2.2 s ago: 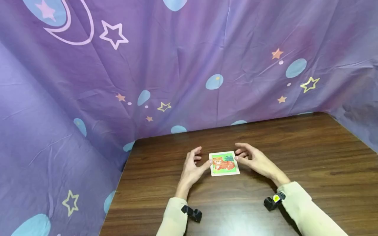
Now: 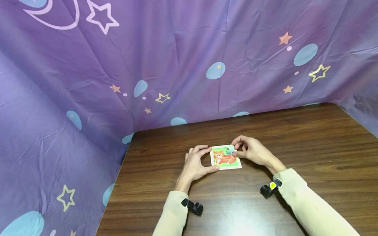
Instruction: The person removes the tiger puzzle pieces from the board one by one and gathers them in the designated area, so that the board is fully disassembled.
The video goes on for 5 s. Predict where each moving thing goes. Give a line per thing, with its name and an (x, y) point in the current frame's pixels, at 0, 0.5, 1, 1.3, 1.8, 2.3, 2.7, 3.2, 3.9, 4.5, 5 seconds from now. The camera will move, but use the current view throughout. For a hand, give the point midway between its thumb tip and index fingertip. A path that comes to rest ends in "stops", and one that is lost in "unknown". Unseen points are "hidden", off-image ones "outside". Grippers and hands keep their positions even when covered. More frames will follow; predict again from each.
green and blue corner puzzle piece: (230, 151) (230, 150) (231, 150) (231, 148) (241, 140) (268, 133) (287, 134) (288, 140) stops
right hand: (236, 149) (238, 148) (238, 148) (239, 147) (248, 139) (275, 133) (294, 134) (296, 138) stops

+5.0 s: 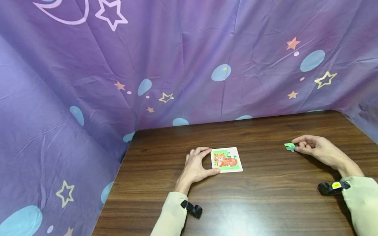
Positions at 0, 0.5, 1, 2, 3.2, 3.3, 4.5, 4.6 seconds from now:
right hand: (296, 144) (297, 144) (297, 144) (299, 142) (253, 136) (249, 140) (240, 157) (240, 158)

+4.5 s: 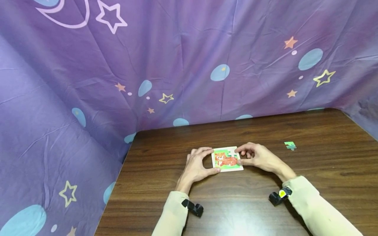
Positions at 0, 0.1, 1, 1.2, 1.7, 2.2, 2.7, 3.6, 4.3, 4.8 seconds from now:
orange edge puzzle piece with teal patch: (233, 158) (233, 158) (234, 158) (234, 158) (234, 158) (234, 157) (234, 157) (234, 154) (259, 138) (285, 134)
right hand: (241, 156) (240, 157) (239, 158) (240, 158) (240, 157) (240, 157) (240, 157) (241, 153) (265, 138) (291, 135)

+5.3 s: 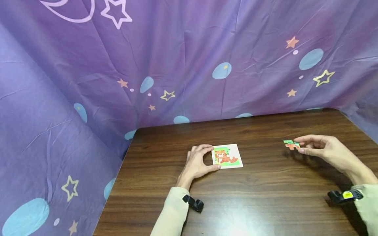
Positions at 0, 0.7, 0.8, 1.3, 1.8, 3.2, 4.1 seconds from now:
orange edge puzzle piece with teal patch: (294, 146) (295, 156) stops
right hand: (299, 145) (300, 153) (300, 154) (299, 154) (299, 154) (280, 133) (244, 151)

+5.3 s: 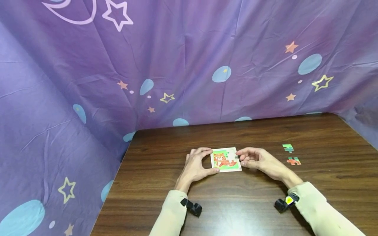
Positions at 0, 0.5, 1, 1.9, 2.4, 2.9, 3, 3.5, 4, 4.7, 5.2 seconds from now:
right hand: (243, 158) (240, 163) (237, 167) (236, 170) (239, 166) (239, 166) (239, 166) (240, 166) (238, 164) stops

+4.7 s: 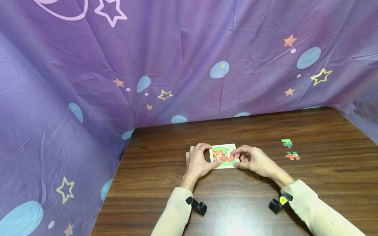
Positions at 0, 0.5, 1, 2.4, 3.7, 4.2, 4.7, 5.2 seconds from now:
orange and green corner puzzle piece: (232, 160) (232, 160) (234, 160) (246, 148) (300, 171) stops
right hand: (237, 160) (236, 160) (237, 159) (250, 146) (303, 167) stops

